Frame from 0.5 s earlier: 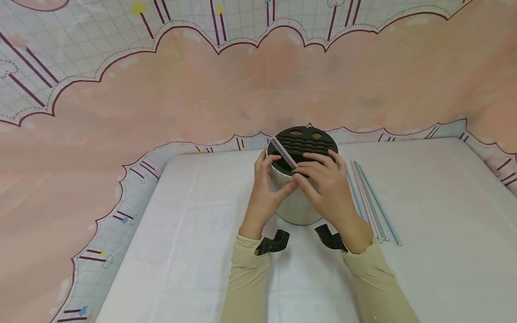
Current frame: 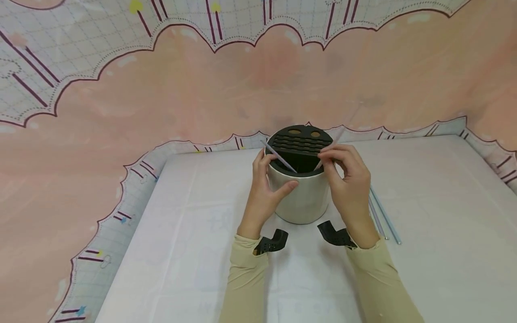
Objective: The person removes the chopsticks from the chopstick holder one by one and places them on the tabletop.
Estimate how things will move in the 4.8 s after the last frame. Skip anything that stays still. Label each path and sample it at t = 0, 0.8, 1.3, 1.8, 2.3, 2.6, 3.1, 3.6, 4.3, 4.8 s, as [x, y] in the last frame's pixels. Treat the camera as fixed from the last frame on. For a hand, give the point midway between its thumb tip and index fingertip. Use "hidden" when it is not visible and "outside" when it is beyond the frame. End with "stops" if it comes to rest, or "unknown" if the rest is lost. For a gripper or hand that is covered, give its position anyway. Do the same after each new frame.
pink chopstick: [338, 136] [409, 140] [380, 150] [352, 179] [356, 207] [356, 205] [356, 200] stops
right hand: [317, 157] [399, 140] [374, 143] [342, 170] [342, 191] [343, 191] [345, 191] [349, 158] [345, 150] [302, 159]

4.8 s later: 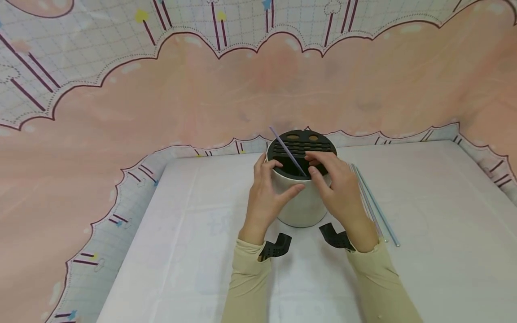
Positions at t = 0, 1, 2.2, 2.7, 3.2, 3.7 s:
purple chopstick: [288, 152] [306, 148] [399, 138] [361, 164] [345, 181] [346, 202]
right hand: [303, 160] [295, 171] [390, 141] [353, 158] [338, 175] [334, 186]

